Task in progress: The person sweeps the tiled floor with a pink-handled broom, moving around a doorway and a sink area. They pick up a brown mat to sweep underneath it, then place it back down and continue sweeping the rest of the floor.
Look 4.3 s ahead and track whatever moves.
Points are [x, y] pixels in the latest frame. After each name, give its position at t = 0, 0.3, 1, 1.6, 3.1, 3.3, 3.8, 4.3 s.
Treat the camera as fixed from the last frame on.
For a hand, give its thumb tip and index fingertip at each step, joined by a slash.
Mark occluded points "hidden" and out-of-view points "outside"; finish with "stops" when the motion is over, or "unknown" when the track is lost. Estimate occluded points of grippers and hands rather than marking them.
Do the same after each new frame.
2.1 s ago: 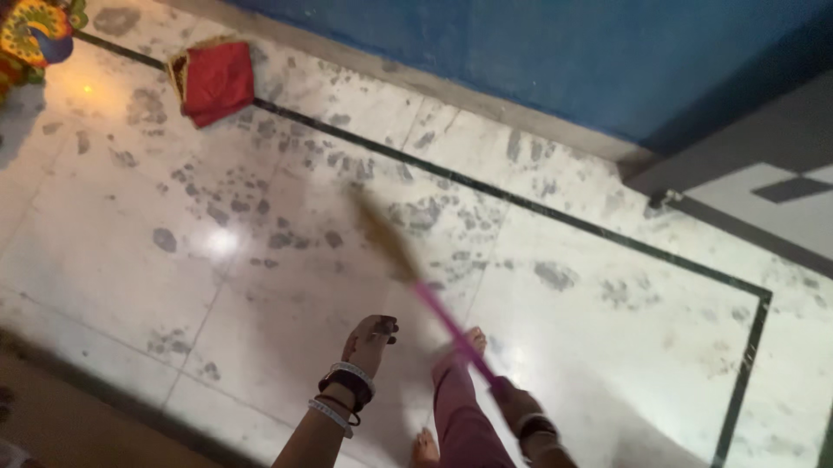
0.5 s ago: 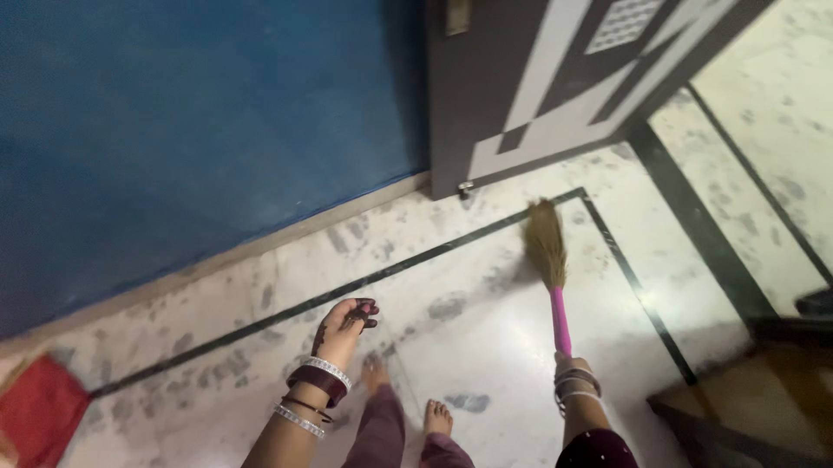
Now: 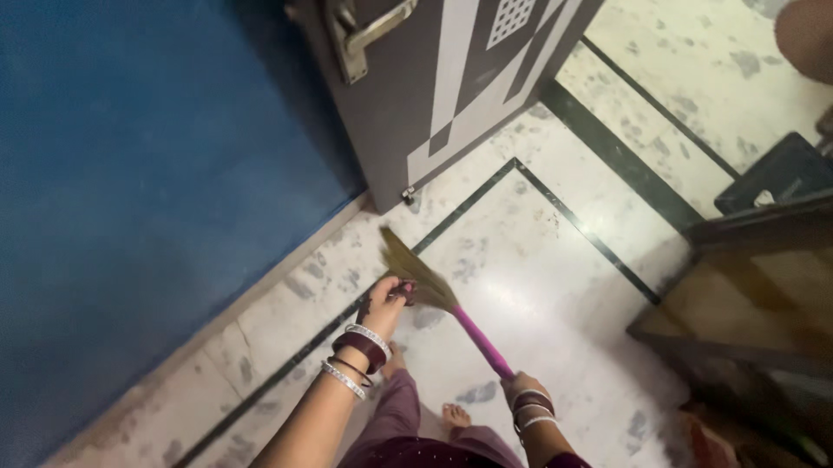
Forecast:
pink-handled grass broom: [458, 312] [547, 333] [548, 344] [570, 320] [524, 274] [556, 301] [521, 419] [468, 307]
left hand: [401, 292]/[399, 283] [418, 281]/[424, 276] [442, 312]/[448, 308] [499, 337]/[503, 330] [541, 372]/[524, 365] [529, 394]/[513, 387] [496, 447]/[481, 443] [429, 353]/[418, 353]
right hand: [503, 379]/[515, 385] [552, 394]/[558, 409] [549, 410]/[554, 421] [578, 391]/[583, 402] [660, 347]/[650, 338] [644, 348]/[635, 338] [654, 412]/[643, 399] [623, 453]/[619, 444]

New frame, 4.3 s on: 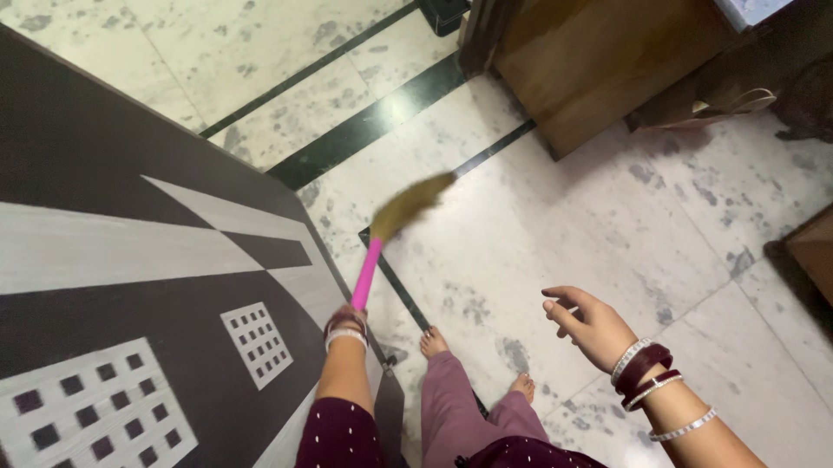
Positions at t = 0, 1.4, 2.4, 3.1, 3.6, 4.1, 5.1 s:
pink-handled grass broom: [377, 242] [486, 331] [379, 175] [472, 246] [587, 411] [597, 264] [542, 145]
left hand: [367, 308]/[358, 314] [439, 375]/[430, 372] [371, 259]/[376, 273] [460, 337]/[463, 334] [521, 363]/[524, 364] [525, 273]/[532, 272] [561, 206]/[563, 198]
right hand: [547, 305]/[547, 294] [519, 324]/[515, 312] [501, 390]/[505, 374] [473, 329]/[465, 342] [543, 387]/[538, 393] [567, 290]/[563, 296] [577, 207]/[574, 208]

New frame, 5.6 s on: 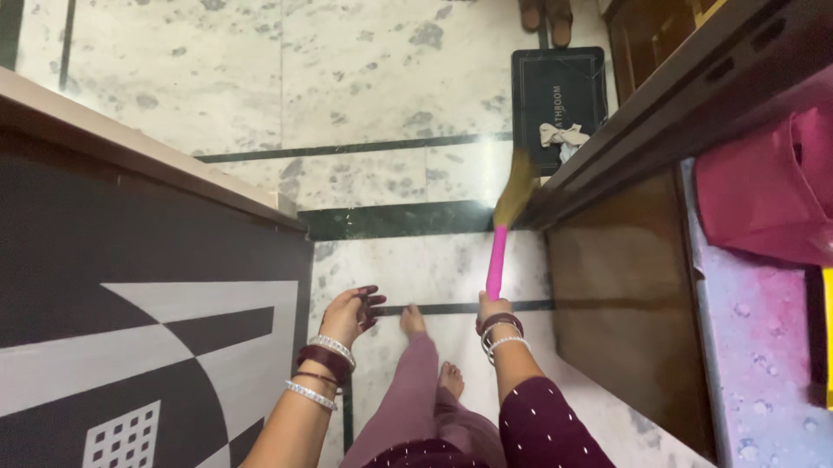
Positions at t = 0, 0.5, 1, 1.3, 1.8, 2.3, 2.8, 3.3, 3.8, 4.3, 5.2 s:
pink-handled grass broom: [501, 230] [448, 153] [582, 150] [486, 137] [587, 132] [483, 86] [507, 148] [584, 76] [505, 71] [510, 32] outside
left hand: [361, 297]/[374, 289] [378, 225]/[390, 219] [372, 198]/[382, 192] [392, 170]/[402, 165] [407, 142]/[417, 139] [418, 123]/[426, 120] [411, 132]/[420, 130] [416, 111]/[424, 108] [433, 62]/[442, 59] outside outside
right hand: [480, 291]/[483, 306] [495, 243]/[505, 242] [547, 198]/[547, 215] [519, 207]/[526, 209] [581, 177]/[584, 190] [534, 168]/[541, 161] [506, 207]/[510, 213] [557, 154]/[566, 160] [542, 128]/[548, 133] [542, 67]/[550, 74] outside/[585, 2]

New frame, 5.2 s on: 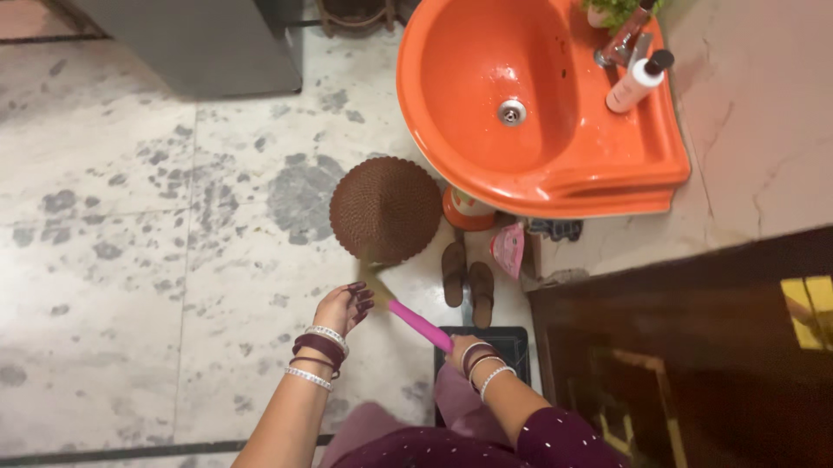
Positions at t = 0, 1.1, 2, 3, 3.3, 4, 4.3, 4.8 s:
pink-handled grass broom: [393, 307] [435, 185] [434, 244] [432, 282] [466, 336] [521, 379] [456, 408] [516, 404]
left hand: [351, 291]/[364, 285] [394, 201]/[407, 196] [305, 274]/[318, 266] [345, 291]/[360, 284] [380, 322]/[393, 315] [358, 406]/[372, 396] [330, 426]/[346, 416] [338, 421]/[354, 412]
right hand: [447, 350]/[453, 344] [483, 253]/[487, 255] [452, 296]/[462, 299] [476, 342]/[484, 352] [536, 398]/[541, 405] [532, 466]/outside outside outside

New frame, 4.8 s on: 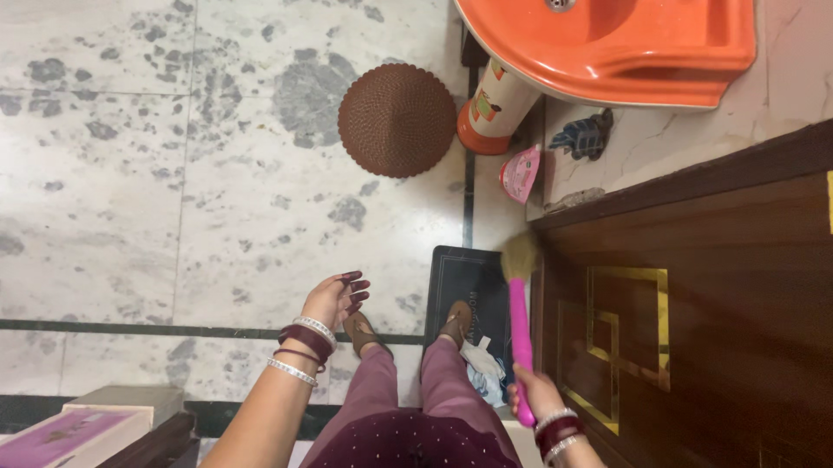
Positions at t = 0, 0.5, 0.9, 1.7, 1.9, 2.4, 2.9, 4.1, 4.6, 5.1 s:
pink-handled grass broom: [517, 283] [466, 266] [507, 266] [393, 259] [407, 243] [562, 286] [511, 229] [542, 239] [548, 255] [432, 260]
left hand: [341, 280]/[357, 274] [335, 286]/[350, 280] [339, 275]/[354, 271] [330, 260]/[345, 252] [350, 250]/[364, 244] [399, 244]/[413, 239] [372, 256]/[385, 249] [362, 257]/[376, 251] [376, 246]/[390, 240] [344, 259]/[360, 252]
right hand: [515, 364]/[513, 372] [483, 340]/[490, 343] [499, 333]/[502, 342] [441, 336]/[446, 320] [466, 340]/[468, 317] [576, 389]/[578, 378] [520, 316]/[528, 302] [556, 275]/[555, 282] [555, 363]/[560, 352] [471, 337]/[476, 322]

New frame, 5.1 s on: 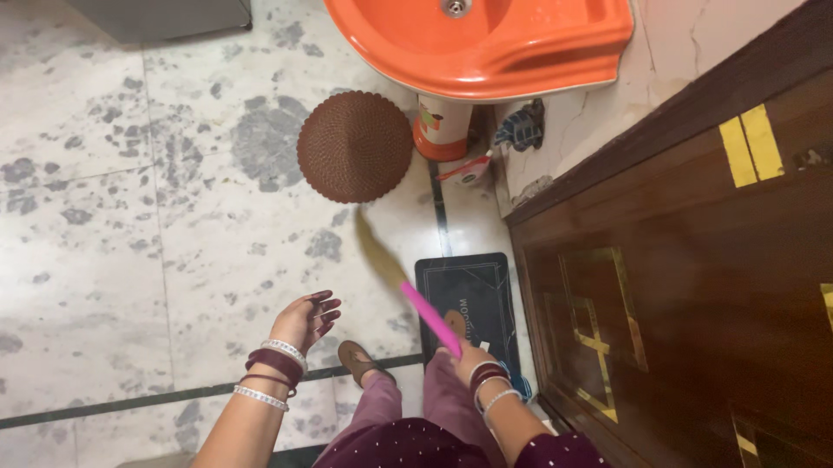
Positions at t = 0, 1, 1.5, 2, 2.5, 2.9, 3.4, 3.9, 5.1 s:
pink-handled grass broom: [406, 287] [328, 309] [308, 298] [214, 194] [267, 198] [239, 134] [242, 180] [139, 253] [172, 279]
left hand: [314, 302]/[330, 292] [224, 334]/[241, 323] [147, 363]/[163, 348] [80, 355]/[98, 339] [90, 336]/[107, 321] [109, 274]/[123, 261] [144, 342]/[150, 327] [196, 433]/[196, 417] outside
right hand: [456, 357]/[460, 340] [400, 370]/[404, 346] [345, 347]/[358, 335] [298, 267]/[305, 252] [305, 251]/[309, 250] [302, 193]/[313, 194] [287, 204]/[301, 207] [229, 238]/[245, 234] [254, 273]/[252, 257]

